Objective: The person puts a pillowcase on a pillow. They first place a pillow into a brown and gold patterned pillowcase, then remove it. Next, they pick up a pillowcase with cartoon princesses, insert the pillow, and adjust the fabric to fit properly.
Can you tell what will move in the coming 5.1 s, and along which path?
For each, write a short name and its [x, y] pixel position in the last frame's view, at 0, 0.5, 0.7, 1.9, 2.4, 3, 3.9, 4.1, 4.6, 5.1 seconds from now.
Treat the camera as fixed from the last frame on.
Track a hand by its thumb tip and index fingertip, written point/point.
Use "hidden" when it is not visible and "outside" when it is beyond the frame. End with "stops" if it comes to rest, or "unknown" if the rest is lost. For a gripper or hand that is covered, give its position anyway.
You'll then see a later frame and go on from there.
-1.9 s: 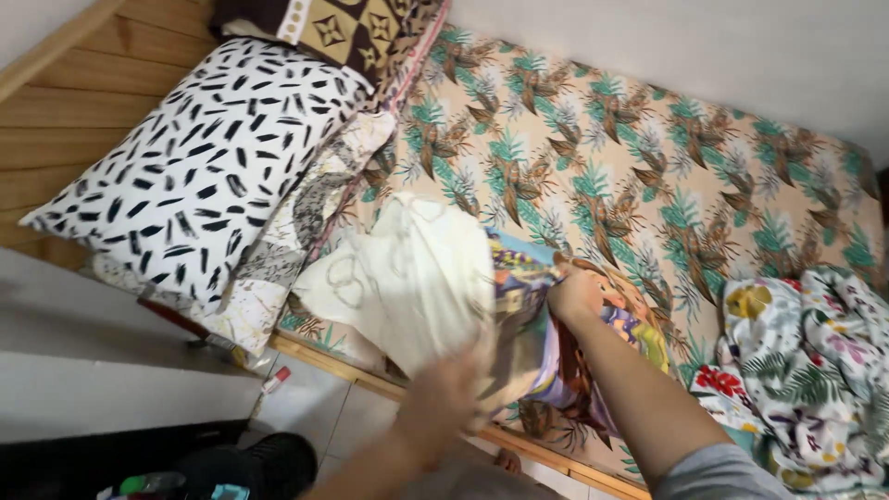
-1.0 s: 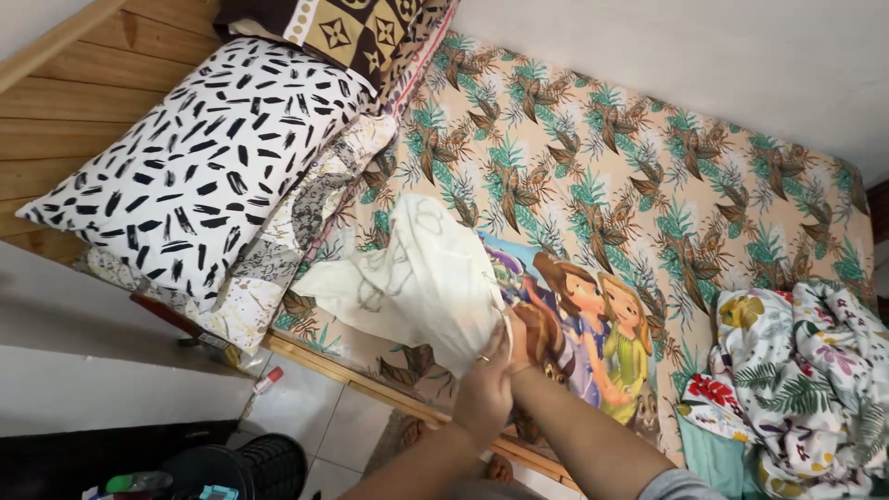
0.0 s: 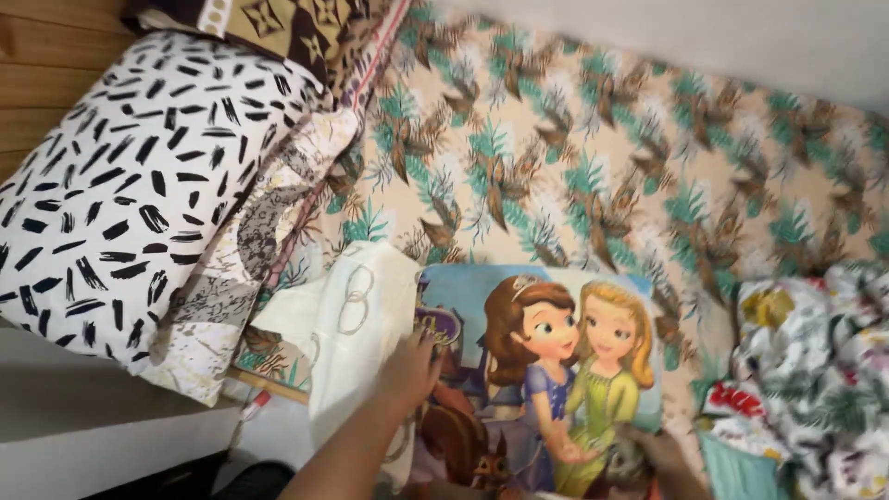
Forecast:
cartoon princess pillow: [535, 382] [545, 395] [544, 399] [610, 98] [510, 84] [541, 63] [453, 162] [463, 199] [590, 219] [598, 225]
cream pillowcase with ring pattern: [350, 333] [339, 334] [333, 328] [458, 357] [444, 345] [449, 349] [541, 404] [536, 421] [512, 407] [499, 404]
left hand: [438, 359]/[428, 341] [421, 295]/[416, 281] [418, 296]/[417, 294] [370, 125]/[405, 112] [317, 138]/[355, 107] [287, 128]/[341, 89] [311, 204]/[323, 133] [335, 212]/[349, 159] [380, 199]/[389, 165] [436, 251]/[448, 256]
right hand: [618, 424]/[624, 425] [614, 472]/[618, 478] [582, 461]/[581, 463] [813, 224]/[835, 197] [585, 302]/[563, 313] [668, 272]/[638, 266] [715, 278]/[702, 273] [729, 268]/[719, 237] [748, 274]/[712, 263] [810, 326]/[766, 285]

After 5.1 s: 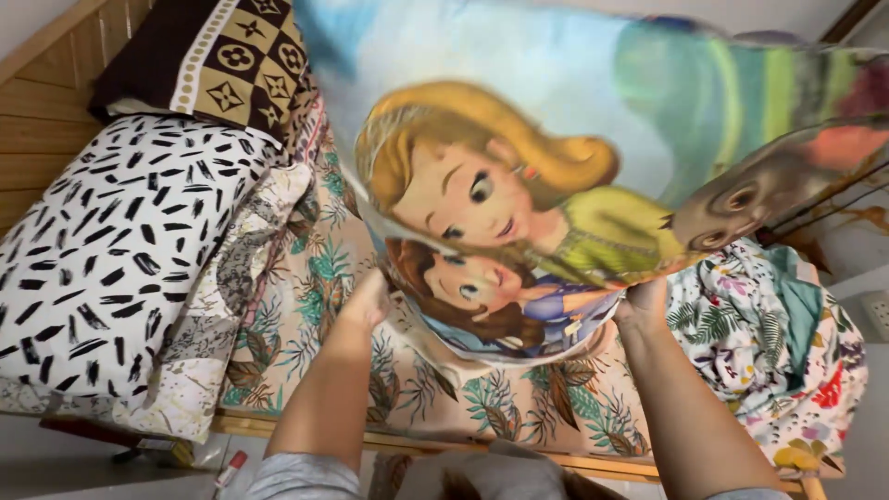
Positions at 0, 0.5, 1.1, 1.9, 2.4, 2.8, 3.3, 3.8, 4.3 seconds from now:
cartoon princess pillow: [514, 208] [529, 187] [532, 165] [514, 156] [482, 136] [508, 149] [498, 243] [481, 272] [478, 287]
cream pillowcase with ring pattern: [472, 365] [526, 356] [484, 331] [474, 321] [458, 326] [439, 333] [454, 356] [445, 385] [448, 391]
left hand: [398, 257]/[408, 262] [408, 269]/[409, 260] [376, 227]/[388, 224] [336, 192]/[337, 184] [322, 182]/[334, 163] [329, 185]/[338, 177] [351, 235]/[360, 228] [378, 211]/[396, 202] [350, 233]/[366, 223]
right hand: [657, 241]/[628, 224] [660, 280]/[656, 248] [630, 255]/[623, 237] [627, 229]/[622, 220] [587, 214]/[572, 213] [605, 215]/[582, 213] [595, 248]/[574, 248] [587, 221]/[564, 215] [581, 252]/[561, 245]

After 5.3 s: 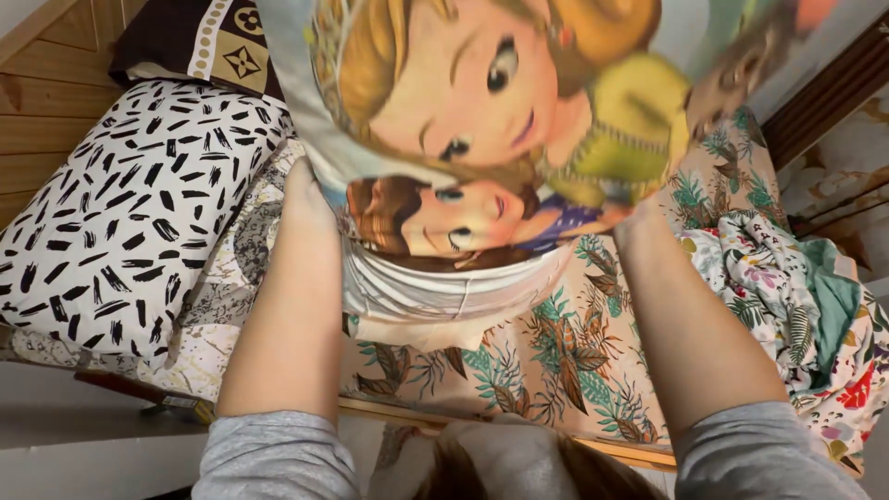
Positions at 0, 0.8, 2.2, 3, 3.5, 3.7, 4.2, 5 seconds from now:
cartoon princess pillow: [493, 139] [515, 247] [539, 274] [544, 291] [514, 289] [516, 260] [515, 232] [449, 228]
cream pillowcase with ring pattern: [444, 299] [332, 295] [347, 301] [354, 310] [346, 355] [351, 353] [270, 347] [422, 299]
left hand: [344, 107]/[362, 98] [432, 195]/[440, 199] [328, 229]/[312, 232] [404, 297]/[368, 274] [305, 324]/[306, 306] [302, 333]/[308, 325] [242, 298]/[262, 283] [412, 317]/[409, 298]
right hand: [613, 133]/[585, 117] [548, 258]/[565, 215] [547, 239]/[533, 223] [469, 300]/[450, 264] [528, 277]/[504, 237] [550, 219]/[549, 192] [531, 209]/[528, 163] [403, 220]/[381, 231]

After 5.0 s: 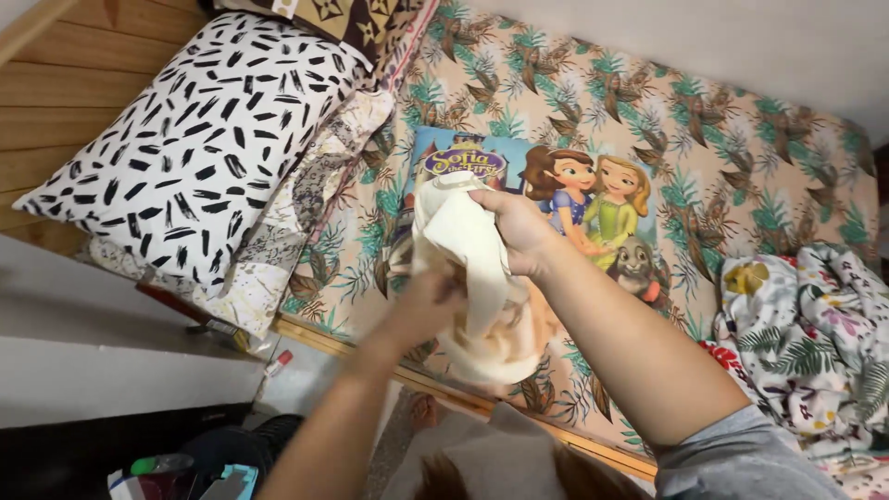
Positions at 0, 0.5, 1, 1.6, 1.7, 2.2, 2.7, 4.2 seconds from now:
cream pillowcase with ring pattern: [475, 278] [476, 267] [442, 250] [477, 252] [488, 247] [510, 217] [464, 263] [433, 276]
left hand: [461, 294]/[461, 274] [408, 239]/[425, 224] [434, 191]/[452, 179] [472, 264]/[455, 207] [476, 291]/[446, 215] [484, 314]/[459, 260] [468, 202]/[456, 177] [382, 344]/[378, 337]
right hand: [472, 194]/[447, 202] [568, 230]/[567, 230] [485, 264]/[486, 238] [515, 183]/[508, 190] [542, 162]/[532, 168] [625, 64]/[603, 86] [478, 307]/[477, 281] [550, 213]/[542, 199]

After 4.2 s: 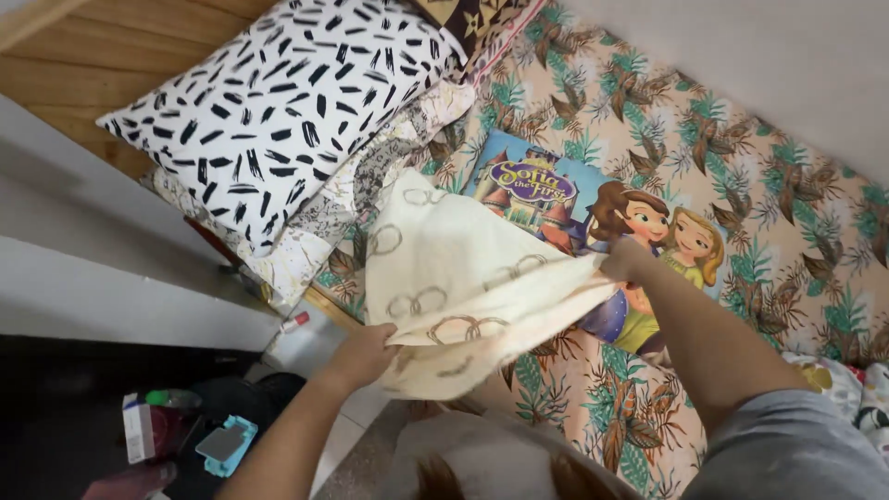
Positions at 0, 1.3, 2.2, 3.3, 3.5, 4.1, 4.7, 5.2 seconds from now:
cartoon princess pillow: [594, 233] [616, 220] [583, 282] [585, 313] [556, 305] [599, 289] [616, 253] [592, 263]
cream pillowcase with ring pattern: [465, 292] [357, 206] [387, 222] [432, 253] [393, 248] [422, 269] [415, 329] [458, 199]
left hand: [396, 345]/[394, 337] [309, 172]/[303, 143] [381, 282]/[396, 238] [499, 317]/[496, 296] [465, 286]/[454, 250] [466, 223]/[429, 222] [425, 229]/[410, 223] [500, 174]/[504, 156]
right hand: [605, 263]/[600, 246] [675, 218]/[664, 206] [649, 231]/[638, 220] [453, 307]/[436, 251] [496, 333]/[491, 254] [532, 313]/[530, 298] [549, 320]/[550, 308] [537, 355]/[529, 340]

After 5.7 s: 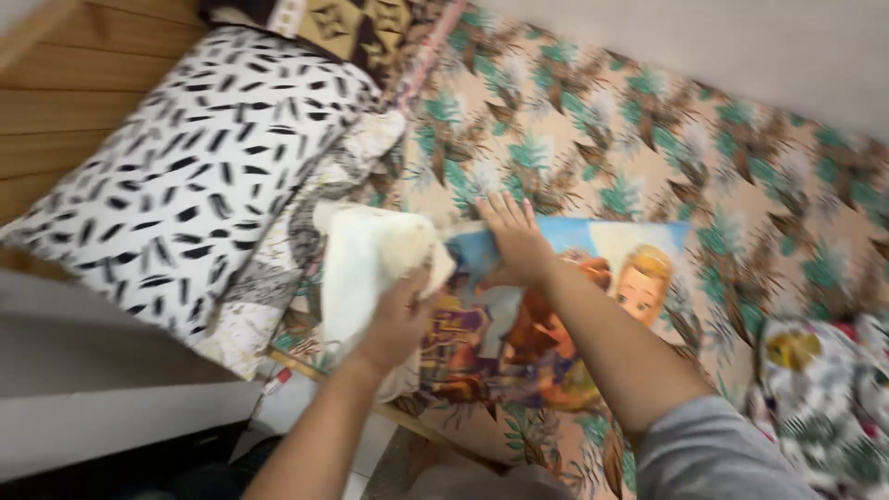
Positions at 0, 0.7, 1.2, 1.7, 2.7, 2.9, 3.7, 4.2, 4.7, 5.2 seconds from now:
cartoon princess pillow: [542, 312] [594, 332] [589, 370] [588, 368] [592, 350] [576, 340] [538, 283] [550, 283] [579, 315] [574, 307]
cream pillowcase with ring pattern: [375, 278] [389, 323] [416, 320] [374, 325] [380, 263] [407, 193] [421, 217] [416, 247] [400, 334] [421, 329]
left hand: [436, 292]/[434, 276] [535, 347]/[532, 333] [333, 180]/[331, 173] [434, 337]/[422, 324] [500, 333]/[498, 287] [421, 323]/[382, 288] [480, 270]/[477, 264] [456, 316]/[432, 300] [518, 289]/[519, 282] [381, 286]/[379, 286]
right hand: [480, 288]/[481, 200] [482, 333]/[483, 316] [516, 346]/[505, 290] [505, 351]/[498, 312] [512, 298]/[522, 254] [553, 280]/[553, 231] [480, 358]/[502, 286] [527, 280]/[502, 240] [492, 301]/[486, 283] [501, 290]/[490, 275]

